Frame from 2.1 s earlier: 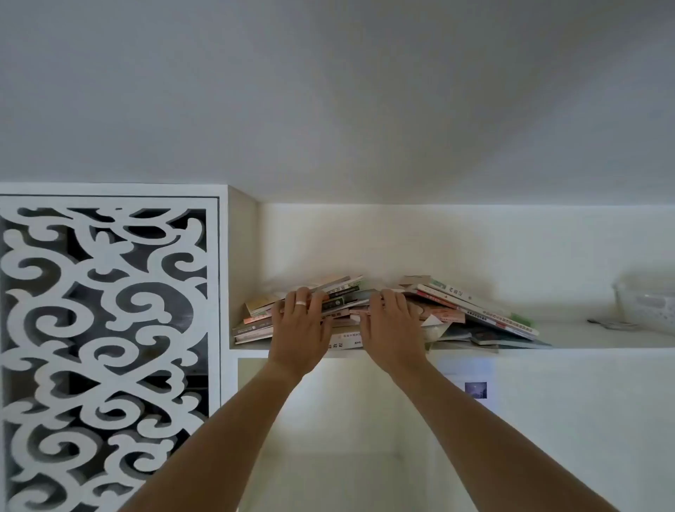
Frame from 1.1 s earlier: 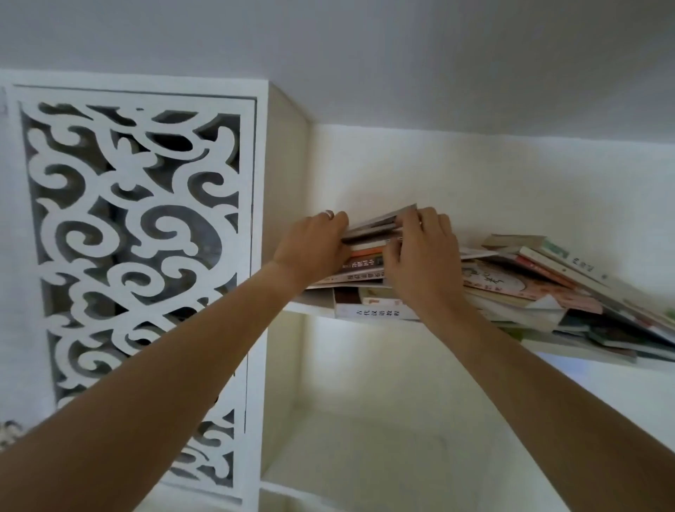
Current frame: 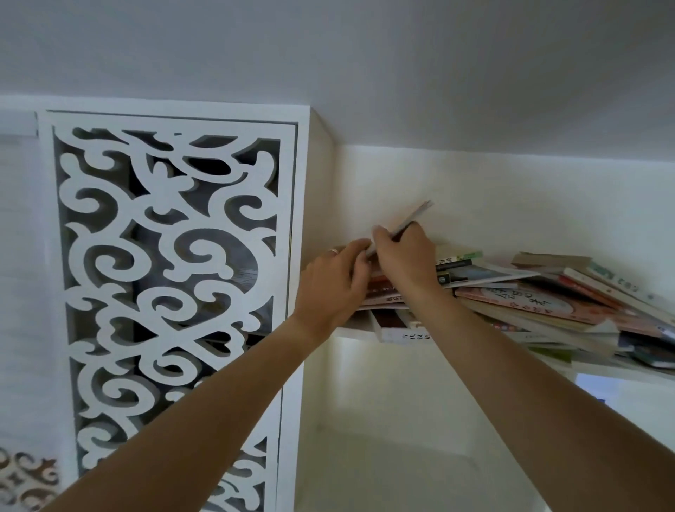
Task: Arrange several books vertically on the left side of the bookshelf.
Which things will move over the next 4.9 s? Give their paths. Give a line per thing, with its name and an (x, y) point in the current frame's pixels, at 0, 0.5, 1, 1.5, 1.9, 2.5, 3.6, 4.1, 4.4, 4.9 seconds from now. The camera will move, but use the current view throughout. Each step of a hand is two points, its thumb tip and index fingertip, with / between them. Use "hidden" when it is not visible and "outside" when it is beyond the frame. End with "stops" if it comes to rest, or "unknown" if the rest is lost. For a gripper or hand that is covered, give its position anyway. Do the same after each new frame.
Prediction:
thin orange and pink books: (380, 241) (374, 231) (332, 203) (322, 215) (318, 226) stops
bunch of orange, black and blue books: (422, 268) (422, 268) (422, 268) (422, 268) (415, 266) (349, 196) (392, 242) (360, 210) (343, 193) (329, 200)
left hand: (362, 250)/(371, 244) (351, 215)/(338, 211) (334, 223)/(325, 204) (324, 246)/(327, 224) (404, 272)/(386, 266) (347, 237)/(331, 206) (365, 256)/(362, 235) (363, 241)/(344, 221) (355, 244)/(337, 211) (350, 249)/(333, 203)
right hand: (378, 223)/(385, 236) (403, 211)/(420, 193) (346, 269)/(337, 202) (326, 295)/(333, 275) (432, 244)/(466, 251) (331, 219)/(358, 168) (433, 232)/(445, 239) (368, 196)/(389, 177) (330, 202)/(364, 164) (326, 218)/(341, 159)

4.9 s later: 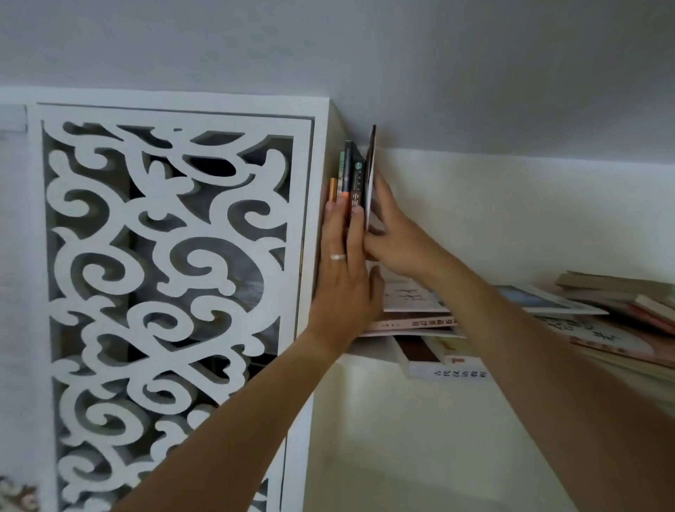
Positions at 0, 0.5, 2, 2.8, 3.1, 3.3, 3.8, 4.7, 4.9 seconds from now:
bunch of orange, black and blue books: (352, 206) (358, 207) (410, 226) (371, 198) (354, 201) (348, 238) stops
salad cookbook and thin white book: (411, 309) (444, 306) (448, 271) (414, 215) (382, 202) (376, 207) (375, 214) (374, 230) (374, 230)
three red, cream and green-spined books: (643, 299) (643, 299) (643, 299) (643, 299) (643, 299) (643, 299) (643, 299) (643, 299) outside
left hand: (370, 263)/(352, 210) (384, 277)/(383, 226) (419, 283)/(406, 235) (395, 284)/(373, 234) (372, 284)/(354, 232) (393, 285)/(362, 237) (385, 291)/(361, 246) (387, 282)/(388, 243) (381, 284)/(385, 242)
right hand: (343, 227)/(363, 159) (491, 292)/(519, 297) (541, 261)/(537, 289) (393, 217)/(420, 195) (357, 193)/(385, 167) (350, 210)/(380, 156) (358, 215)/(369, 211) (593, 290)/(610, 266) (621, 321)/(622, 288)

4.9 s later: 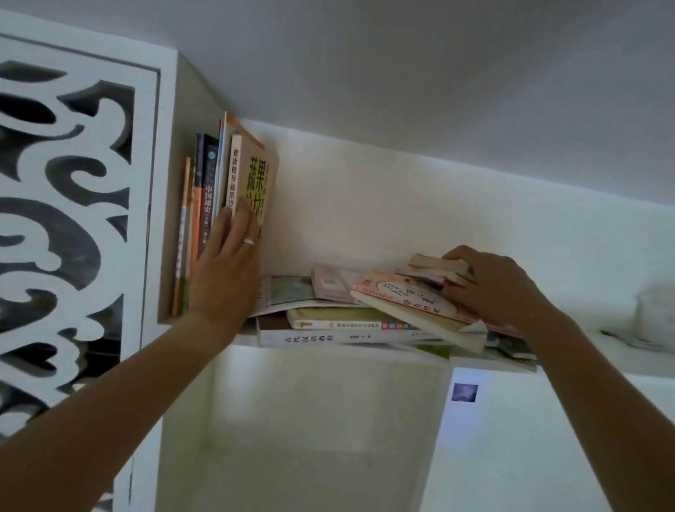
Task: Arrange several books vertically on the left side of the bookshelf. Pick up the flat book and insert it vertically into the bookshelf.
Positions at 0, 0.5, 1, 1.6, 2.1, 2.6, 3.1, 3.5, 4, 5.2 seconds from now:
three red, cream and green-spined books: (469, 280) (493, 296) (496, 295) (462, 278) (381, 198) (298, 197) (328, 194) (315, 188) (251, 198) (245, 196)
pink book with oval title: (422, 299) (422, 299) (422, 299) (422, 299) (422, 299) (422, 299) (422, 299) (422, 299) (372, 285) (297, 194)
left hand: (251, 260)/(254, 218) (252, 267)/(258, 220) (239, 257)/(254, 214) (249, 255)/(254, 211) (266, 251)/(262, 220) (329, 237)/(284, 179) (344, 213)/(320, 167) (320, 199)/(296, 150) (279, 239)/(268, 235) (282, 229)/(280, 188)
right hand: (439, 288)/(444, 263) (443, 284)/(446, 254) (453, 296)/(464, 273) (431, 292)/(423, 252) (371, 143)/(397, 135) (263, 202)/(283, 166) (337, 284)/(355, 229) (275, 273)/(308, 228) (251, 305)/(265, 295) (322, 158)/(316, 167)

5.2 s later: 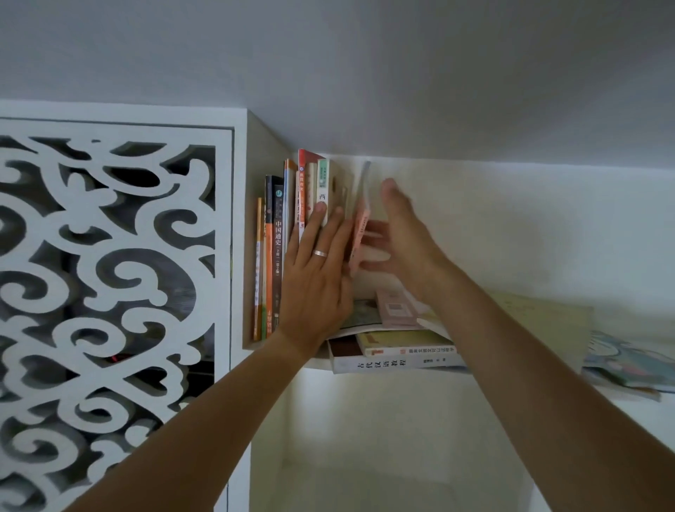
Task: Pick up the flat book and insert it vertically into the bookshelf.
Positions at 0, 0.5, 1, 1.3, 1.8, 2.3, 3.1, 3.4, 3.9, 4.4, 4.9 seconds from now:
pink book with oval title: (360, 222) (337, 219) (341, 229) (342, 213) (342, 213) (342, 213) hidden hidden hidden hidden hidden
plain pale yellow book: (527, 325) (527, 325) (527, 325) (505, 342) (422, 284) (361, 231) (353, 233) (355, 241) stops
pale pink and white book: (401, 309) (401, 309) (401, 309) (401, 309) (401, 309) (401, 309) (450, 316) (468, 307) (481, 302) (487, 304) (548, 299)
thin white textbook with landscape cover: (361, 317) (361, 317) (361, 317) (361, 317) (361, 317) (361, 317) (361, 317) (361, 317) (386, 314) (393, 316) (428, 311)
left hand: (347, 255)/(342, 216) (336, 251)/(323, 207) (345, 256)/(348, 225) (348, 268)/(344, 237) (388, 279)/(363, 229) (361, 240)/(357, 219) (353, 267)/(350, 225) (358, 281)/(348, 284) (355, 275)/(348, 276) (352, 277)/(350, 279) (352, 276)/(347, 282)
right hand: (381, 183)/(374, 191) (332, 289)/(333, 232) (353, 298)/(345, 267) (418, 343)/(461, 315) (391, 238)/(395, 235) (384, 271)/(371, 239) (418, 330)/(416, 306) (418, 300)/(417, 297) (411, 312)/(382, 285) (416, 302)/(379, 286) (471, 299)/(436, 284)

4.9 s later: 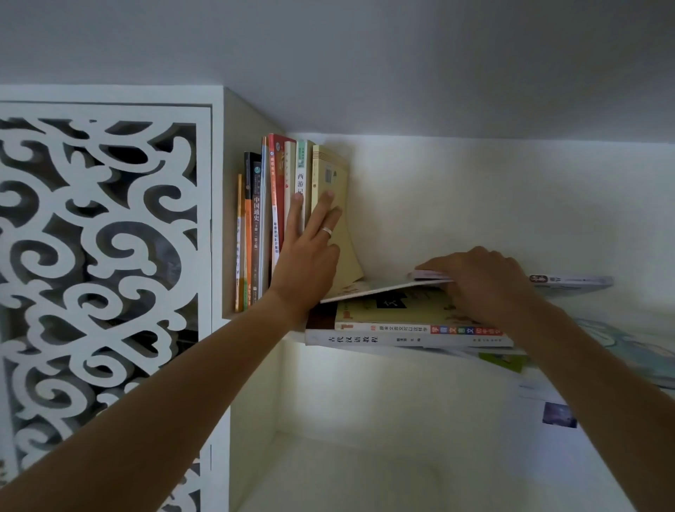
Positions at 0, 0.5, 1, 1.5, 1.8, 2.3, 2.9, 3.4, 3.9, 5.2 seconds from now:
plain pale yellow book: (333, 216) (333, 216) (333, 216) (333, 216) (333, 216) (333, 216) (331, 238) (337, 239) (309, 233) (309, 233)
pale pink and white book: (517, 279) (554, 301) (637, 339) stops
thin white textbook with landscape cover: (385, 286) (400, 290) (388, 288) (429, 295) (518, 305) stops
brown book with white spine: (385, 339) (385, 339) (385, 339) (385, 339) (389, 340) (421, 330) (433, 325) (431, 333) (424, 326) (419, 284)
yellow book with colorful spine lettering: (427, 321) (427, 321) (427, 321) (427, 321) (442, 320) (468, 316) (483, 318) (483, 319) (486, 305) (492, 299)
left hand: (332, 254)/(329, 260) (333, 268)/(329, 272) (327, 275)/(318, 286) (329, 282)/(324, 286) (329, 273)/(322, 282) (324, 280)/(321, 286) (353, 308)/(355, 290) (338, 275)/(350, 266) (332, 295)/(322, 280) (384, 242)/(366, 247)
right hand: (449, 280)/(416, 264) (474, 306)/(462, 292) (358, 293)/(359, 299) (385, 295)/(388, 303) (382, 349)/(368, 296) (416, 341)/(399, 294) (416, 336)/(409, 289) (418, 334)/(413, 300) (438, 320)/(421, 317) (406, 283)/(416, 276)

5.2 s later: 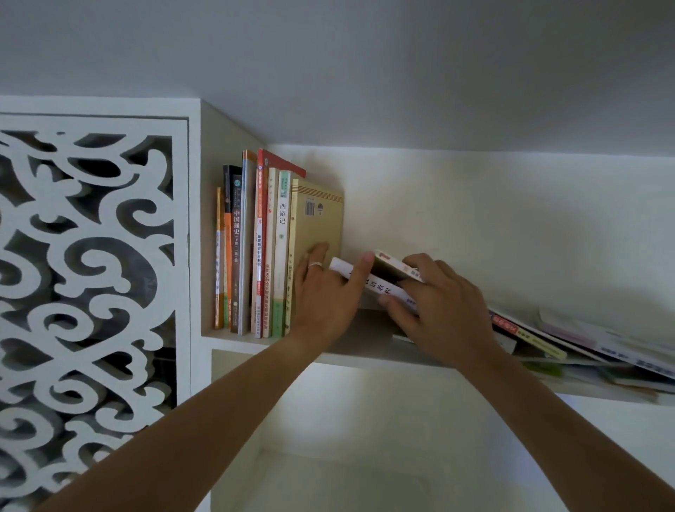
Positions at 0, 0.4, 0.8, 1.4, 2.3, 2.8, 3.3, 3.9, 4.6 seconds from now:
thin white textbook with landscape cover: (533, 329) (533, 329) (533, 329) (533, 329) (480, 263) (357, 260) (343, 247) (334, 229) (337, 235)
brown book with white spine: (401, 296) (385, 283) (336, 248) (317, 239) (298, 233) stops
yellow book with colorful spine lettering: (472, 308) (475, 309) (461, 329) (454, 335) (449, 254) (353, 244) (329, 248) (322, 224) (313, 245)
left hand: (366, 254)/(348, 259) (328, 227)/(337, 237) (327, 161)/(328, 185) (323, 300)/(323, 258) (339, 278)/(341, 238) (352, 243)/(331, 200) (342, 249)/(330, 204) (328, 262)/(332, 242) (348, 292)/(344, 268)
right hand: (388, 295)/(399, 287) (391, 311)/(394, 277) (371, 348)/(361, 325) (385, 343)/(382, 355) (447, 250)/(452, 243) (343, 217)/(332, 227) (345, 287)/(342, 254) (303, 347)/(330, 256) (448, 336)/(448, 331)

